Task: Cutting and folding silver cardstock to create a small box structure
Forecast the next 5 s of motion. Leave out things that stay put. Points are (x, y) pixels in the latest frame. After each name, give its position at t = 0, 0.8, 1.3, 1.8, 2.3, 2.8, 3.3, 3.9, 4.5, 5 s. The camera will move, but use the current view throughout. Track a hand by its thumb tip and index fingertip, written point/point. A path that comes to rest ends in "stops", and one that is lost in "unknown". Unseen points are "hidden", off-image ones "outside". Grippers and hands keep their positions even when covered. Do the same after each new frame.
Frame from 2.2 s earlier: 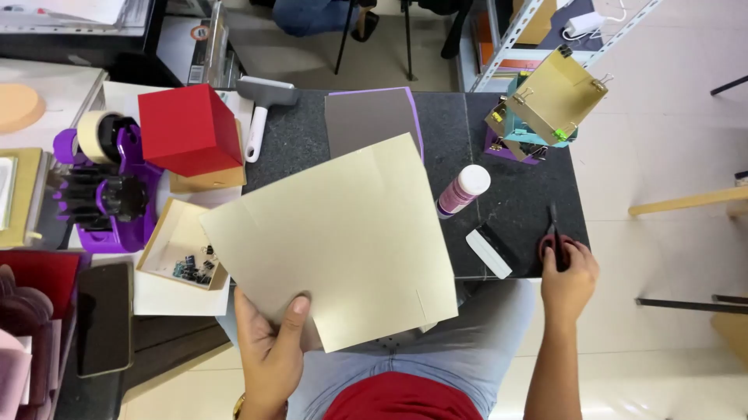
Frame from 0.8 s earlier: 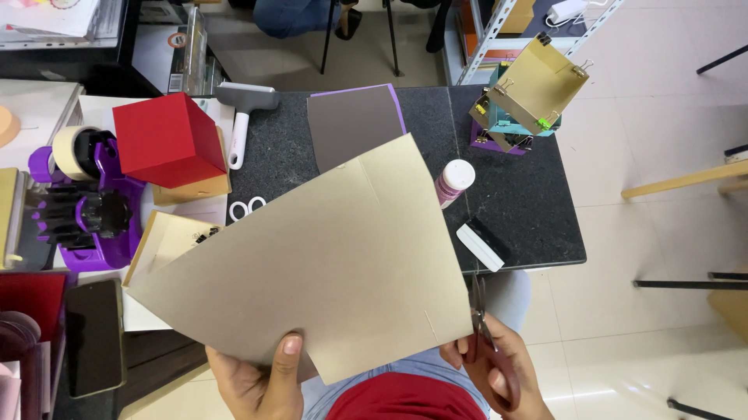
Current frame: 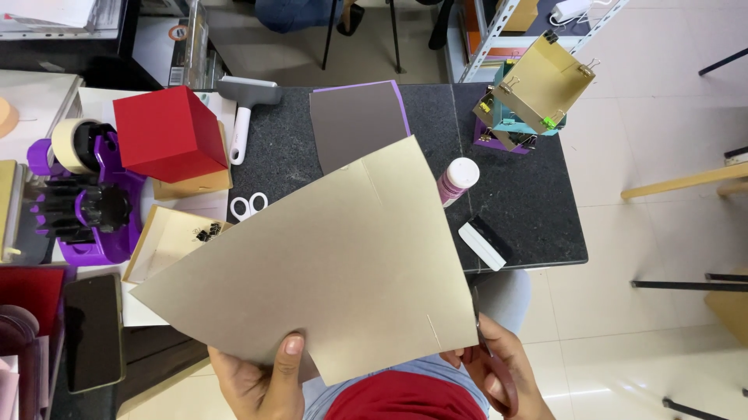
silver cardstock sheet: (333, 268) (338, 271) (385, 298) (378, 269) (366, 228) (393, 290) (368, 276) (333, 262) (334, 273) (330, 275)
red-handled scissors: (493, 367) (502, 334) (544, 312) (550, 293) (521, 291) (521, 292) (410, 366) (471, 331) (477, 356) (476, 358)
left hand: (294, 337)/(230, 301) (296, 336)/(241, 292) (322, 341)/(307, 296) (312, 307)/(309, 260) (351, 320)/(326, 272) (216, 297)/(318, 250) (307, 284)/(366, 268) (300, 316)/(301, 281) (299, 328)/(296, 297) (297, 331)/(288, 298)
right hand: (483, 363)/(453, 356) (508, 358)/(463, 326) (543, 335)/(520, 313) (540, 313)/(518, 295) (483, 309)/(493, 287) (466, 310)/(493, 289) (409, 335)/(418, 346) (464, 338)/(448, 333) (458, 349)/(447, 352) (455, 350)/(453, 358)

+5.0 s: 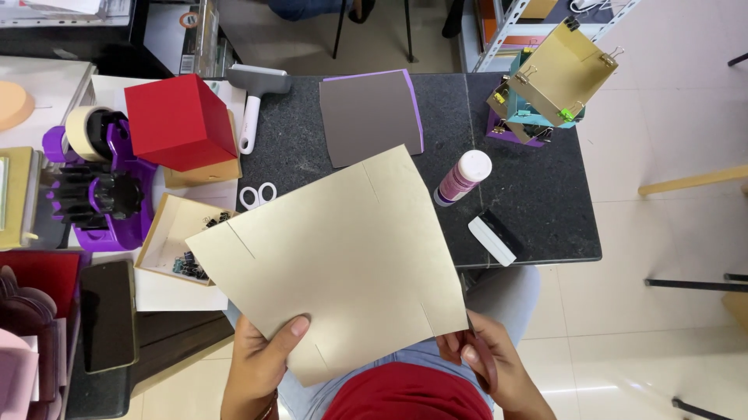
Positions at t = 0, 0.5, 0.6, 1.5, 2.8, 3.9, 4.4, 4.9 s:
silver cardstock sheet: (337, 266) (324, 258) (324, 256) (357, 258) (369, 231) (368, 228) (369, 227) (359, 226)
red-handled scissors: (482, 354) (555, 353) (476, 346) hidden (409, 403) (400, 397) stops
left hand: (302, 321)/(294, 288) (293, 317)/(285, 282) (293, 318)/(286, 285) (310, 318)/(313, 292) (345, 305)/(317, 336) (344, 304)/(323, 334) (343, 303)/(312, 338) (342, 301)/(306, 343)
right hand: (460, 345)/(458, 352) (530, 383)/(505, 354) (481, 356)/(477, 322) unknown

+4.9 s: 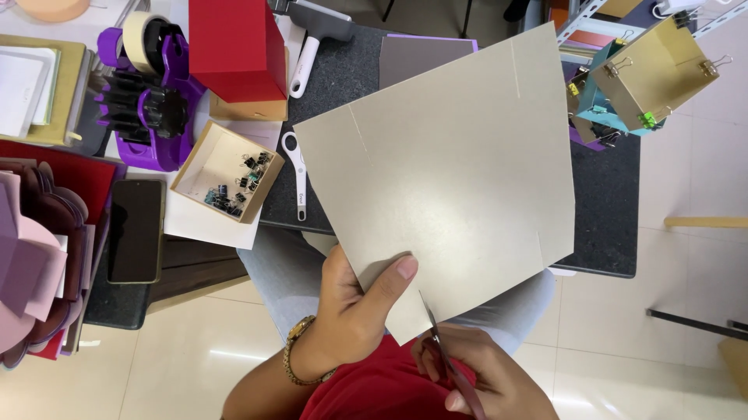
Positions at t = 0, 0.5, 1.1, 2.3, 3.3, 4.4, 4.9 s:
silver cardstock sheet: (446, 183) (445, 187) (462, 194) (489, 196) (440, 317) (502, 174) (501, 183)
red-handled scissors: (450, 365) (449, 363) (565, 318) (497, 345) (561, 308) (470, 376) (475, 380)
left hand: (415, 258)/(366, 294) (410, 255)/(373, 284) (455, 283)/(435, 231) (452, 293)/(427, 229) (376, 214)/(414, 159) (422, 239)/(373, 280) (423, 242)/(383, 280)
right hand: (454, 396)/(447, 387) (444, 384)/(439, 384) (483, 312)/(523, 290) (465, 300)/(509, 306) (511, 308)/(542, 292) (475, 410)/(434, 380) (478, 411)/(416, 355)

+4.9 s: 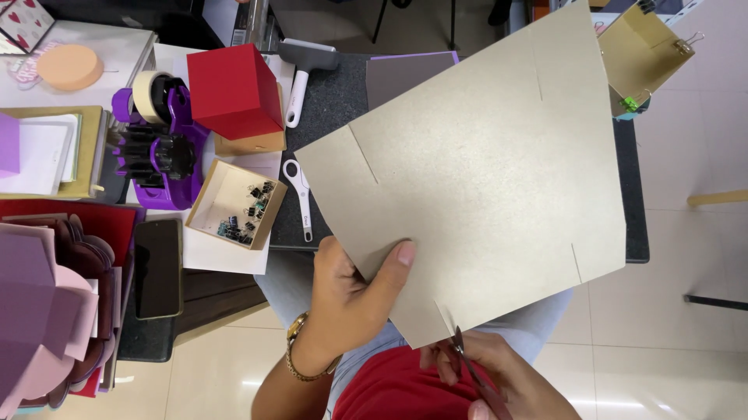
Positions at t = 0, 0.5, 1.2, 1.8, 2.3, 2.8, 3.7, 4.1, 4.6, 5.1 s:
silver cardstock sheet: (473, 181) (473, 182) (456, 171) (405, 197) (403, 201) (404, 201) (342, 215) (412, 257) (420, 222) (415, 220)
red-handled scissors: (473, 373) (469, 372) (468, 370) (539, 347) (540, 350) (537, 351) (605, 224) (588, 219) stops
left hand: (408, 245)/(374, 285) (408, 245)/(377, 285) (390, 241)/(353, 285) (350, 261)/(315, 292) (350, 260)/(314, 293) (348, 261)/(315, 291) (321, 248)/(316, 229) (367, 269)/(375, 253) (387, 226)/(408, 198) (445, 234)/(443, 199)
right hand: (474, 401)/(419, 356) (470, 402)/(427, 345) (471, 393)/(442, 373) (534, 368)/(496, 351) (540, 372)/(501, 358) (538, 372)/(519, 362) (594, 236)/(611, 231) (575, 230)/(560, 229) (465, 242)/(472, 231) (463, 231)/(467, 221)

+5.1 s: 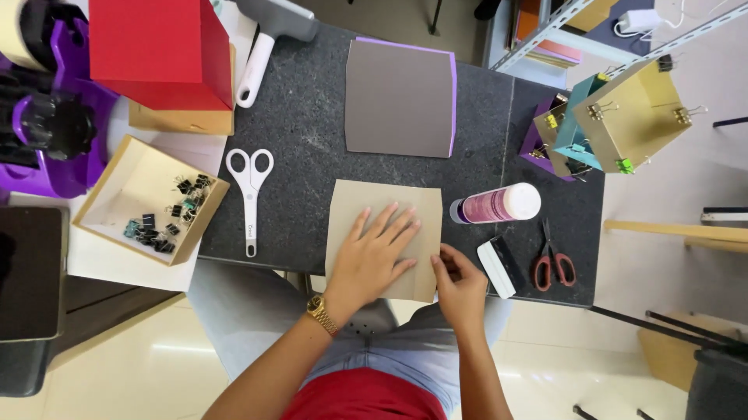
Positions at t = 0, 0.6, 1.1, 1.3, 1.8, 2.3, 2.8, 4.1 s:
silver cardstock sheet: (383, 239) (374, 235) (372, 236) (372, 235) (372, 236) (373, 226) stops
pink glue bottle with white end: (496, 205) (496, 205) (496, 205) (496, 205) (496, 205) (505, 187) (519, 170) (519, 170)
black and white scraper: (500, 266) (500, 266) (500, 266) (500, 266) (500, 266) (500, 266) (493, 259) (433, 230)
left hand: (416, 263)/(419, 223) (412, 259)/(416, 215) (395, 251)/(409, 208) (405, 251)/(414, 215) (401, 252)/(411, 213) (409, 243)/(415, 205) (416, 245)/(416, 202) (412, 269)/(413, 198)
right hand: (434, 258)/(438, 246) (414, 251)/(419, 233) (411, 250)/(406, 229) (409, 251)/(404, 232) (407, 255)/(406, 235) (469, 200)/(511, 183) (476, 265)/(511, 251) (418, 227)/(429, 210)

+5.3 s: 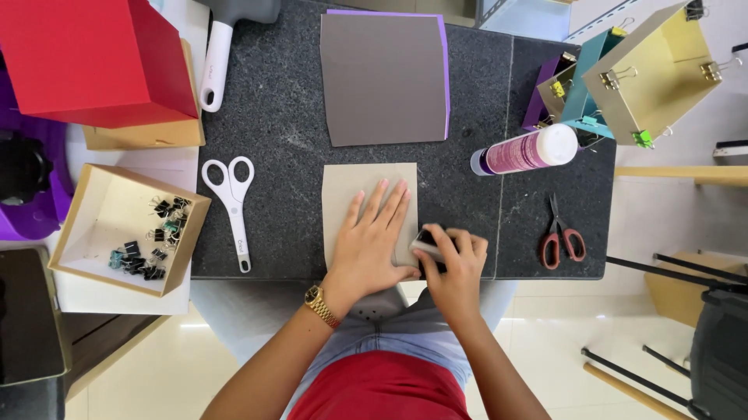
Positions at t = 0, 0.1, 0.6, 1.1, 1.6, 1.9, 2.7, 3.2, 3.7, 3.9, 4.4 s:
silver cardstock sheet: (370, 222) (369, 221) (373, 226) (418, 255) (406, 242) (396, 236) (379, 235) (379, 228) (377, 225) stops
black and white scraper: (430, 244) (430, 222) (447, 198) (493, 236) stops
left hand: (416, 280)/(408, 193) (416, 280)/(408, 191) (399, 269)/(415, 200) (403, 214)/(403, 212) (371, 252)/(358, 221) (415, 257)/(427, 225) (406, 243)/(413, 209) (429, 258)/(417, 212) (419, 254)/(426, 212) (421, 253)/(427, 211) (424, 253)/(423, 207)
right hand: (417, 247)/(425, 223) (416, 227)/(428, 203) (436, 202)/(459, 176) (506, 267)/(516, 255) (442, 257)/(449, 250) (435, 245)/(441, 236) (419, 246)/(418, 228) (424, 282)/(419, 291) (409, 281)/(399, 285) stops

